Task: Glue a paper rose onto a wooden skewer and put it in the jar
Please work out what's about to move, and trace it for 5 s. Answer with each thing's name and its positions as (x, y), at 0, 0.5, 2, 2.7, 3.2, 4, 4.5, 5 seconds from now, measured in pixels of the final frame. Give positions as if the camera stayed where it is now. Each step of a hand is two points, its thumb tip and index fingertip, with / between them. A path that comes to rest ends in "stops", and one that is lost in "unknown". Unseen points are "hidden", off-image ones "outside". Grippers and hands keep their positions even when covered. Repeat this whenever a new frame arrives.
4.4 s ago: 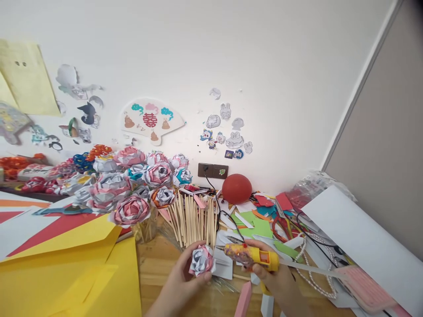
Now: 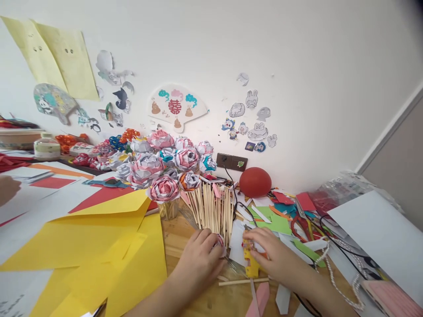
yellow hot glue gun: (250, 256) (251, 255) (265, 256) (263, 240) (266, 247) (264, 250) stops
left hand: (222, 254)/(222, 255) (224, 273)/(221, 234) (227, 251)/(218, 230) (228, 250)/(217, 227) (230, 258)/(220, 231) (235, 270)/(226, 237) (231, 270)/(226, 237) (232, 272)/(227, 239)
right hand: (254, 254)/(241, 245) (268, 267)/(253, 246) (262, 252)/(257, 276) (263, 252)/(258, 242) (268, 264)/(262, 248) (263, 265)/(260, 264) (258, 263)/(257, 262) (259, 267)/(256, 265)

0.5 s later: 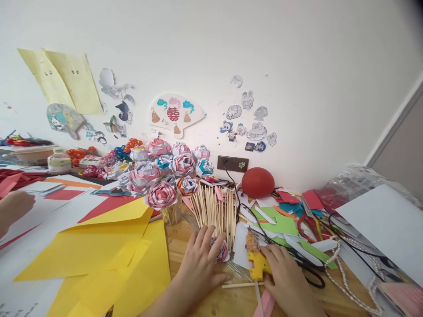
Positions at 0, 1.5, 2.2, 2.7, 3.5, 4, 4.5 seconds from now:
yellow hot glue gun: (256, 258) (268, 259) (266, 243) (269, 250) (268, 253) stops
pink and white paper rose: (221, 252) (216, 246) (215, 244) (219, 248) (222, 255) stops
left hand: (227, 278)/(223, 237) (228, 255)/(220, 233) (229, 254)/(218, 231) (232, 262)/(222, 234) (236, 275)/(227, 241) (233, 274)/(227, 241) (233, 277)/(228, 242)
right hand: (273, 271)/(257, 249) (264, 256)/(261, 281) (265, 255)/(261, 245) (272, 268)/(265, 251) (267, 269)/(264, 268) (262, 267)/(261, 265) (264, 271)/(260, 269)

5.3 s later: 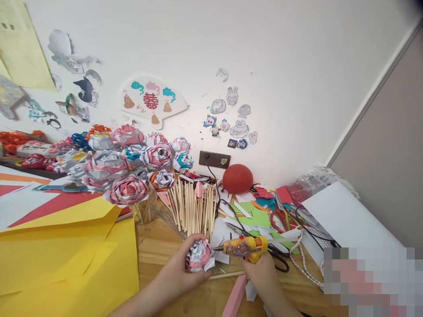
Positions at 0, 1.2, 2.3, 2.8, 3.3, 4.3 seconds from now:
yellow hot glue gun: (247, 247) hidden (251, 256) (246, 254) (248, 249) (246, 239)
pink and white paper rose: (198, 256) (198, 255) (198, 255) (199, 257) (199, 261) (207, 258)
left hand: (206, 275)/(206, 243) (205, 273)/(206, 242) (202, 273)/(206, 242) (201, 277)/(208, 244) (204, 279)/(210, 247) (215, 276)/(207, 249)

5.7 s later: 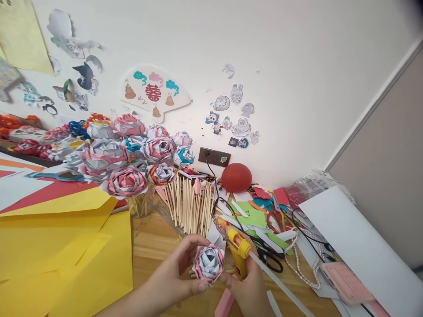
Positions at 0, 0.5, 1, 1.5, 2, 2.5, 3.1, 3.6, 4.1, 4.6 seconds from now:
yellow hot glue gun: (236, 243) (235, 246) (234, 245) (234, 243) (231, 245) (246, 241) (245, 246) stops
left hand: (207, 288)/(208, 249) (204, 288)/(209, 246) (207, 289)/(211, 256) (212, 290)/(213, 254) (210, 288)/(213, 252) (201, 287)/(209, 247) (199, 277)/(206, 241) (201, 284)/(206, 244) stops

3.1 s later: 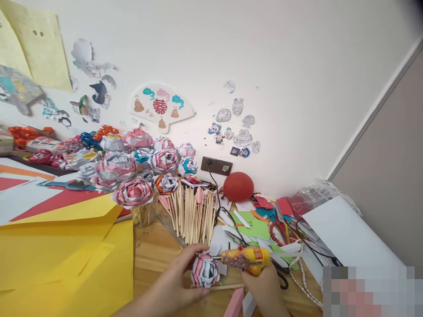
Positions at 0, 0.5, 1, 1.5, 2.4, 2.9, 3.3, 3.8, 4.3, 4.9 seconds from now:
yellow hot glue gun: (248, 258) (249, 259) (249, 259) (250, 259) (254, 262) (268, 242) (261, 240) (257, 243) (268, 241) (275, 249)
pink and white paper rose: (206, 271) (208, 275) (209, 276) (209, 276) (207, 274) (205, 266) (204, 267) (201, 259) (202, 262) (207, 277)
left hand: (201, 291)/(208, 252) (203, 299)/(209, 255) (204, 300)/(210, 257) (204, 299)/(209, 256) (203, 294)/(209, 260) (201, 287)/(205, 254) (202, 285)/(206, 253) (203, 271)/(203, 244) (201, 275)/(199, 245) (208, 302)/(212, 262)
right hand: (245, 267)/(241, 256) (245, 271)/(243, 255) (247, 266)/(247, 259) (249, 266)/(246, 263) (257, 263)/(252, 259) (264, 245)/(267, 238) (274, 247)/(265, 234) (268, 247)/(260, 238) (276, 247)/(273, 238) (218, 254)/(220, 267)

